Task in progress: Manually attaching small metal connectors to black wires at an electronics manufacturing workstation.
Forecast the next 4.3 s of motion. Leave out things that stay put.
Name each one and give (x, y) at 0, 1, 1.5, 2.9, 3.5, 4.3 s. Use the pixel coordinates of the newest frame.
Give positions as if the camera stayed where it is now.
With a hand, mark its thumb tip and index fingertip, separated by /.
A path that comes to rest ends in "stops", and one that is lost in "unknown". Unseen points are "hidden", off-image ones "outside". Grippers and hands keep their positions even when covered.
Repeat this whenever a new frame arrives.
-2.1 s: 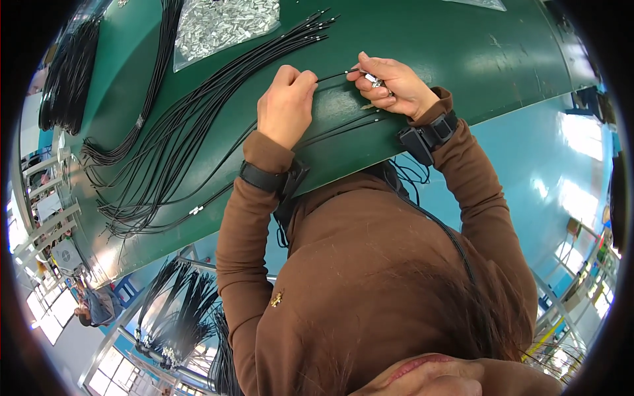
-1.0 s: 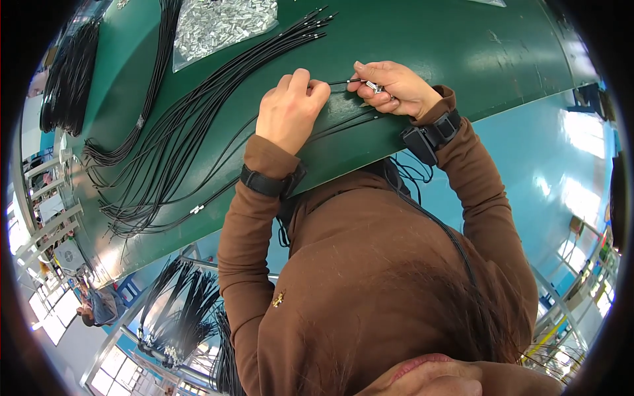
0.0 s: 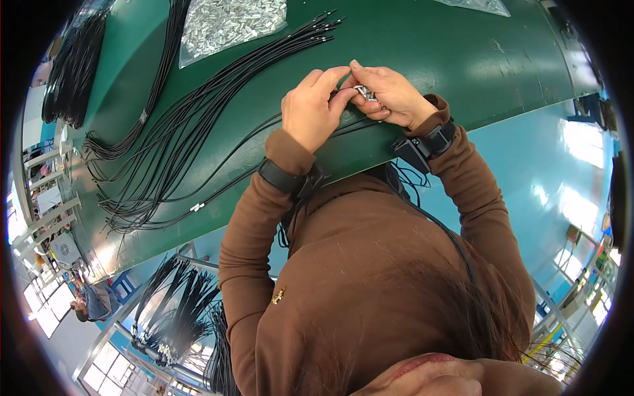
handful of small metal connectors: (366, 94) (372, 91) (373, 91) (383, 89) (385, 79) (384, 79)
left hand: (353, 89)/(349, 76) (347, 83)/(345, 80) (342, 80)/(341, 74) (336, 85)/(334, 83) (338, 96)/(340, 92) (344, 93)/(342, 86)
right hand: (353, 62)/(347, 89) (362, 59)/(352, 82) (362, 66)/(351, 77) (361, 67)/(356, 72) (364, 88)/(364, 88) (361, 71)/(354, 77)

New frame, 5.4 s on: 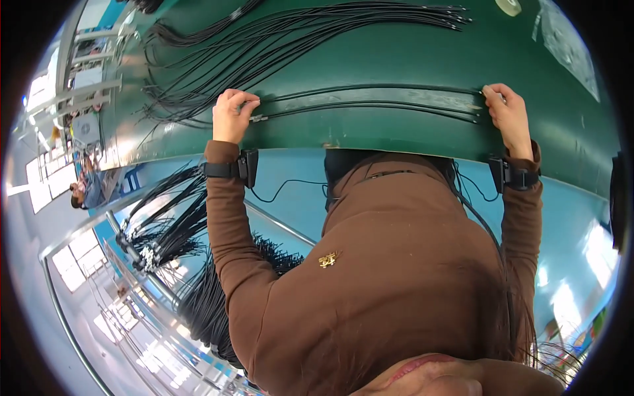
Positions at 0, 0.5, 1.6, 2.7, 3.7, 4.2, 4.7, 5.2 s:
handful of small metal connectors: (500, 98) (505, 116) (471, 84) (482, 93) (479, 89) (479, 96) (481, 99) (484, 84)
black wire with metal tip: (327, 90) (321, 104) (398, 99) (398, 99) hidden hidden hidden hidden
black wire with metal tip: hidden hidden (341, 39) (333, 73) (343, 90) (338, 92) (331, 94) (337, 85)
left hand: (256, 102)/(254, 98) (258, 112)/(258, 108) (394, 29)/(386, 25) (409, 53)/(417, 50) (461, 79)/(461, 70) (447, 70)/(442, 69) (445, 75)/(443, 76) (443, 81)/(445, 80)
right hand: (484, 87)/(483, 92) (490, 107)/(490, 113) (468, 61)/(457, 58) (473, 70)/(466, 70) (473, 60)/(462, 60) (474, 69)/(464, 71) (473, 73)/(464, 74) (469, 80)/(464, 85)

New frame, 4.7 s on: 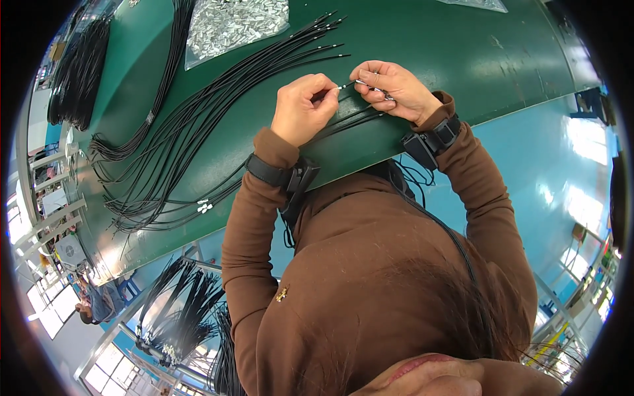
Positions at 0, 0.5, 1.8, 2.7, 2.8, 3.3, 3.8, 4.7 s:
handful of small metal connectors: (379, 92) (374, 77) (375, 89) (408, 78) (407, 84) (412, 81) (381, 88) (390, 83)
black wire with metal tip: (249, 160) (249, 151) (255, 148) (252, 146) (251, 155) (252, 163) hidden hidden
black wire with metal tip: hidden hidden hidden hidden hidden hidden (247, 125) (258, 114)
black wire with metal tip: hidden hidden hidden hidden hidden hidden (240, 127) (254, 110)
black wire with metal tip: hidden hidden hidden hidden hidden hidden (239, 125) (252, 108)
left hand: (334, 92)/(332, 94) (335, 99)/(336, 97) (343, 87)/(339, 80) (202, 186)/(200, 183) (203, 190)/(201, 187) (208, 138)/(205, 128) (232, 102)/(227, 87) (331, 80)/(326, 78)
right hand: (361, 73)/(354, 79) (358, 83)/(357, 90) (356, 63)/(352, 73) (391, 80)/(394, 84) (391, 87)/(395, 90) (395, 63)/(387, 67) (360, 70)/(353, 77) (374, 62)/(368, 64)

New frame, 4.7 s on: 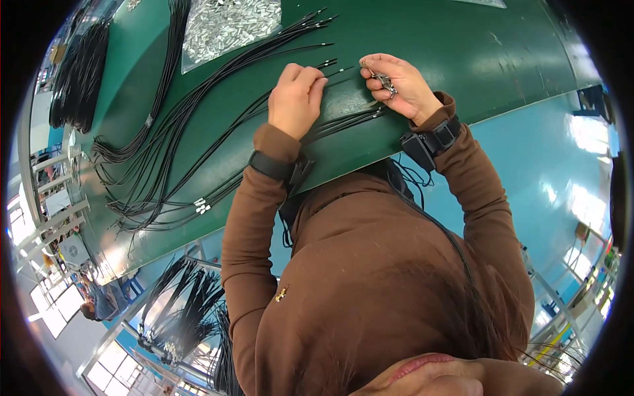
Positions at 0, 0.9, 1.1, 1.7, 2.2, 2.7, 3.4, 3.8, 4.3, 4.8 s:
handful of small metal connectors: (384, 83) (369, 91) (378, 92) (380, 93) (366, 72) (383, 75) (398, 88) (389, 86) (375, 84) (372, 90)
black wire with metal tip: (253, 117) (253, 133) (256, 129) (257, 128) (260, 130) (236, 146) (225, 176) (267, 146) (267, 146) hidden
black wire with metal tip: (245, 115) (245, 115) (245, 115) (245, 115) (245, 115) (245, 115) (245, 115) (245, 115) (230, 130) (234, 140)
left hand: (325, 81)/(320, 79) (339, 80)/(335, 78) (336, 80)/(334, 77) (336, 84)/(335, 82) (345, 87)/(343, 84) (294, 110)/(292, 108) (198, 194)/(197, 191) (249, 123)/(244, 123) (285, 79)/(280, 77) (315, 80)/(314, 78)
right hand: (368, 62)/(362, 64) (351, 72)/(343, 74) (360, 65)/(348, 67) (361, 72)/(350, 75) (347, 68)/(347, 75) (364, 75)/(366, 80) (386, 89)/(393, 89) (390, 72)/(388, 79) (358, 65)/(349, 70) (353, 63)/(350, 76)

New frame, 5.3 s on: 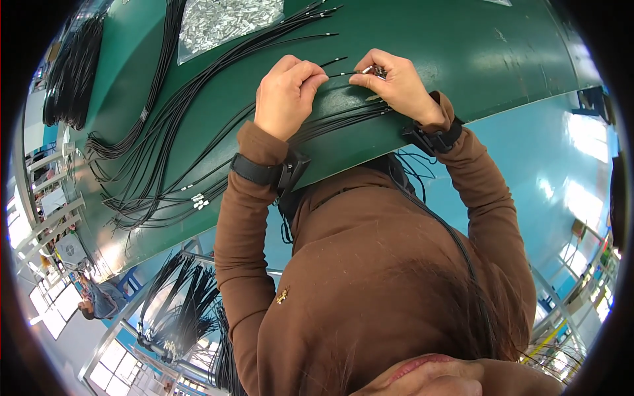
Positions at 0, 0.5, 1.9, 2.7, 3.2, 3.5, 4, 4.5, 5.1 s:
handful of small metal connectors: (376, 71) (358, 83) hidden hidden hidden hidden hidden hidden hidden
black wire with metal tip: (231, 150) (232, 159) (245, 127) (245, 140) (236, 147) (235, 137) (262, 124) (258, 150) (260, 134)
black wire with metal tip: (238, 116) (238, 116) (238, 116) (238, 116) (238, 116) (207, 153) (182, 120) (237, 133) (237, 133)
left hand: (322, 78)/(321, 76) (327, 84)/(324, 82) (339, 77)/(339, 71) (225, 150)/(224, 146) (193, 174)/(191, 169) (210, 165)/(207, 159) (191, 149)/(187, 148) (208, 169)/(205, 168) (219, 144)/(215, 142)
right hand: (353, 79)/(360, 72) (345, 87)/(351, 76) (336, 65)/(338, 75) (366, 80)/(373, 81) (370, 78)/(378, 78) (366, 62)/(375, 64) (362, 77)/(373, 75) (370, 80)/(380, 79) (386, 55)/(385, 64)

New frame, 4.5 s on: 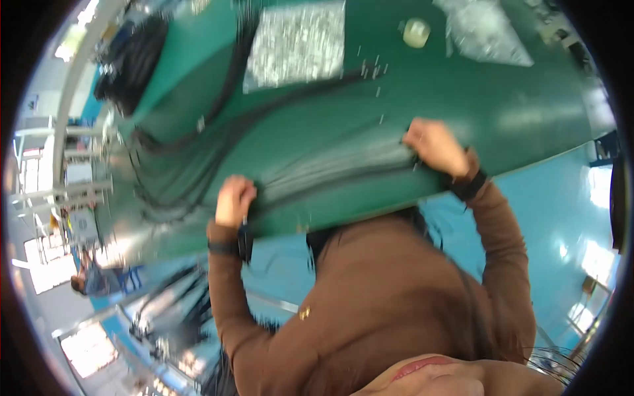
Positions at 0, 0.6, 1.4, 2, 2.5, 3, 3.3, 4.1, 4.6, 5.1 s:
handful of small metal connectors: hidden hidden (417, 135) (412, 120) (398, 121) (412, 135) (411, 133) (416, 141) (405, 125) (409, 121)
black wire with metal tip: (302, 184) (305, 171) hidden hidden hidden hidden hidden hidden hidden hidden
black wire with metal tip: (287, 166) (287, 166) (307, 154) (306, 157) (301, 168) (292, 172) (303, 164) stops
left hand: (252, 192)/(249, 190) (267, 172)/(263, 169) (378, 126)/(375, 123) (380, 124)/(375, 124) (380, 126)/(380, 116) (372, 112)/(371, 113) (378, 119)/(376, 118) (379, 124)/(377, 122) (380, 125)/(379, 123) (385, 132)/(386, 124)
right hand: (406, 137)/(414, 137) (421, 117)/(419, 124) (403, 111)/(397, 114) (396, 113)/(398, 117) (381, 117)/(386, 124) (399, 110)/(390, 117) (402, 112)/(392, 115) (399, 117)/(395, 119) (389, 128)/(389, 125) (391, 129)/(391, 125)

